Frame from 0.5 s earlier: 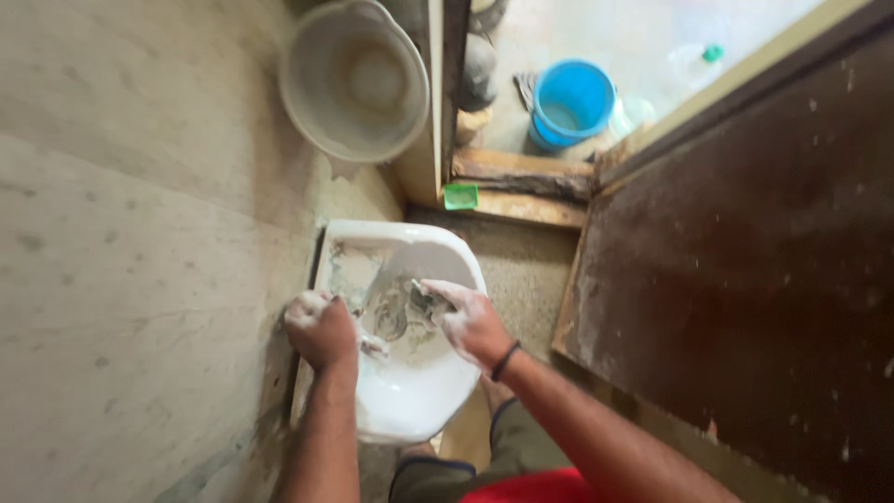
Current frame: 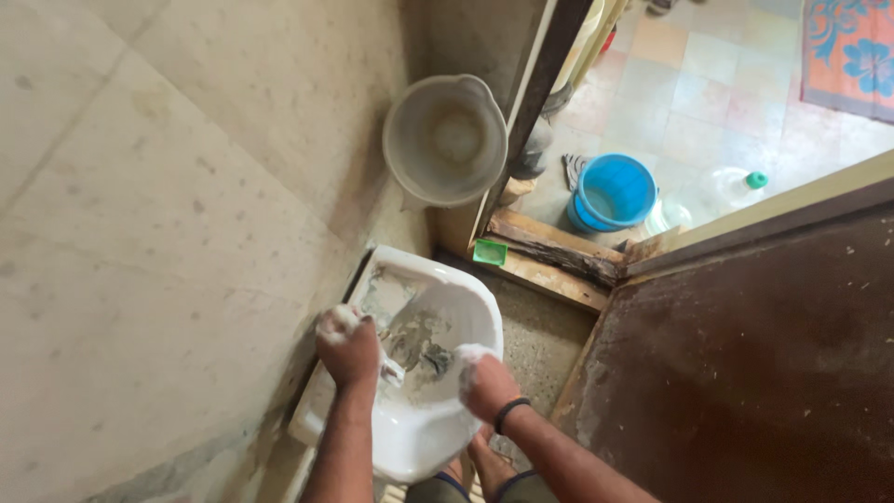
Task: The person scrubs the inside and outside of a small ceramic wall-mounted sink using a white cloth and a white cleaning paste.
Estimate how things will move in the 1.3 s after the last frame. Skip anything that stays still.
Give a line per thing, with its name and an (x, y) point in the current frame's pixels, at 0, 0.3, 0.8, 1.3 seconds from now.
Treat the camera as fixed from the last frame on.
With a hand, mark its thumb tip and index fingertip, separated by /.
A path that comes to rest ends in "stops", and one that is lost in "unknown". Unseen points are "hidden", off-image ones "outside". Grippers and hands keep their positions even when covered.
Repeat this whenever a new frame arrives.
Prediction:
dark grey scrub pad: (437, 361) (467, 334) (519, 287) (572, 217)
left hand: (363, 315)/(355, 313) (371, 319)/(363, 313) (370, 314)/(364, 318) (431, 252)/(393, 209)
right hand: (464, 374)/(455, 364) (449, 394)/(452, 397) (514, 298)/(501, 291) (568, 224)/(558, 207)

